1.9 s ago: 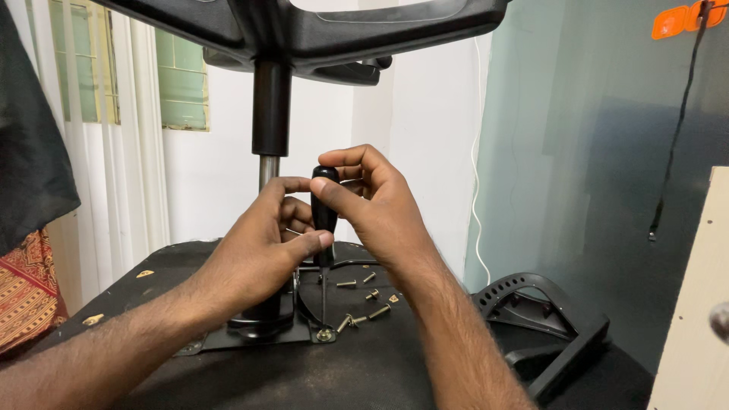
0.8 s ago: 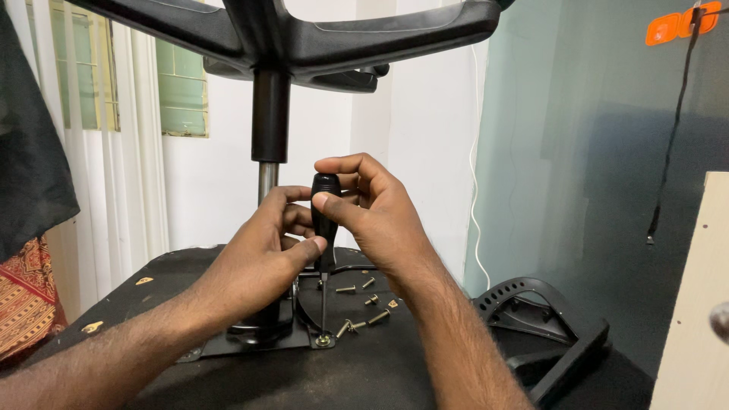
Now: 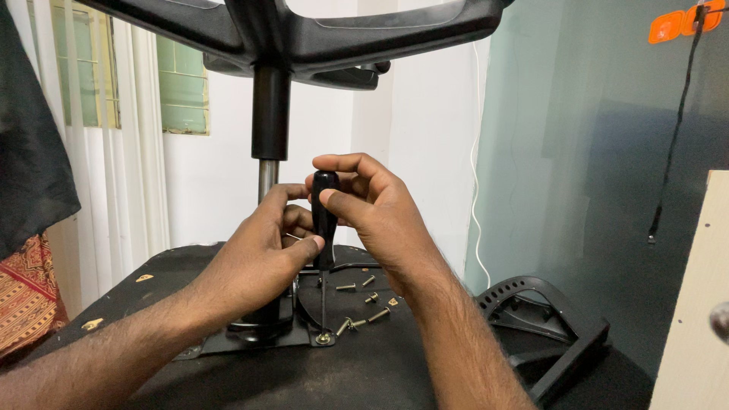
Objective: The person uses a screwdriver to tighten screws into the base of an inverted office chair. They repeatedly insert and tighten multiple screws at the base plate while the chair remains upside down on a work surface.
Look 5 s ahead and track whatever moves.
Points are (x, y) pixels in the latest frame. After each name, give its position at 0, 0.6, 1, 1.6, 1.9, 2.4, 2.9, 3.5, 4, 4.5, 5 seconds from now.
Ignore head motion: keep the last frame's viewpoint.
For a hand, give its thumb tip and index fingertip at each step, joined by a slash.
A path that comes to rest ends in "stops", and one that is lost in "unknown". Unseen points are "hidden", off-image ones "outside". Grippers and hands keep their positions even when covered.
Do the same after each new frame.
left hand: (319, 239)/(312, 192) (328, 237)/(313, 190) (338, 242)/(313, 194) (326, 238)/(313, 189) (337, 244)/(309, 192) (324, 239)/(308, 188) (333, 243)/(313, 190) (338, 243)/(312, 198) (335, 240)/(307, 190) (325, 236)/(311, 188) (337, 236)/(304, 188)
right hand: (325, 192)/(316, 164) (328, 192)/(317, 169) (308, 196)/(317, 172) (328, 193)/(319, 169) (302, 202)/(319, 174) (328, 197)/(315, 170) (308, 199)/(326, 175) (299, 194)/(322, 176) (315, 193)/(319, 171) (330, 194)/(323, 173) (301, 205)/(322, 179)

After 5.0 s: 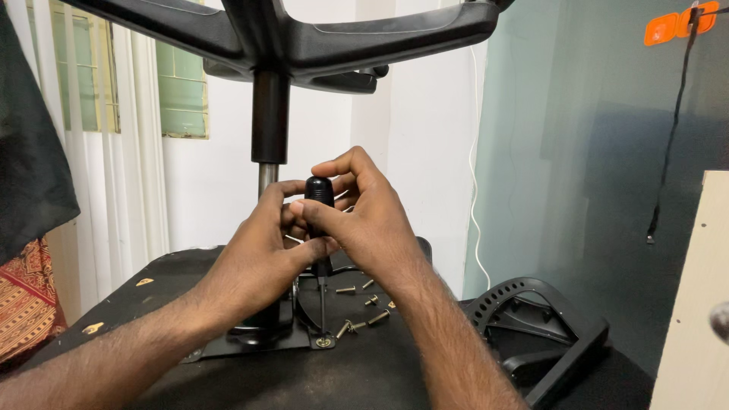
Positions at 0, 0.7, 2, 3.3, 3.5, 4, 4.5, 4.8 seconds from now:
black-handled screwdriver: (320, 240) (318, 239) (326, 242) (327, 241) (349, 230) (403, 237) (407, 240) (389, 229)
brass screw with washer: (357, 327) (357, 327) (357, 327) (357, 327) (357, 327) (358, 325) (358, 324) (305, 333)
left hand: (336, 238)/(304, 190) (336, 232)/(305, 189) (338, 223)/(317, 216) (327, 226)/(321, 220) (346, 249)/(333, 224) (357, 333)/(347, 330) (353, 323)/(353, 327) (320, 335)/(316, 337)
right hand: (301, 207)/(321, 181) (313, 196)/(314, 175) (322, 191)/(322, 171) (320, 205)/(325, 163) (352, 193)/(362, 157) (411, 200)/(426, 168) (415, 199)/(430, 165) (406, 182)/(418, 152)

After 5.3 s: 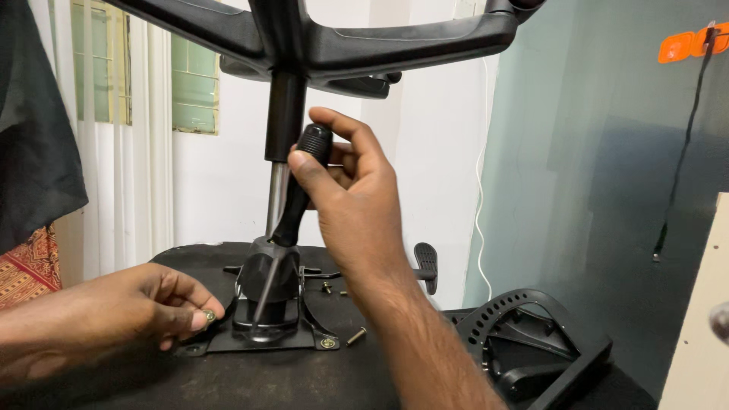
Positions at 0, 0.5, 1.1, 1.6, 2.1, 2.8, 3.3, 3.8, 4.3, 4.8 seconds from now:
black-handled screwdriver: (292, 212) (222, 208) (218, 225) (208, 222) (198, 227) (199, 229) (194, 233) (210, 227) stops
brass screw with washer: (208, 315) (195, 325) (197, 340) (190, 333) (184, 344) (192, 339) stops
left hand: (205, 316)/(200, 321) (196, 322)/(193, 327) (195, 346)/(197, 341) (190, 323)/(181, 338) (189, 335)/(180, 345) (194, 324)/(183, 339) (198, 330)/(184, 334) (203, 342)/(196, 335) (193, 349)/(193, 332) (195, 340)/(186, 333)
right hand: (299, 161)/(313, 120) (216, 153)/(229, 114) (211, 176)/(225, 139) (199, 174)/(211, 132) (187, 180)/(201, 137) (182, 186)/(193, 138) (177, 186)/(188, 139) (201, 182)/(214, 140) (202, 178)/(216, 135) (198, 179)/(209, 136)

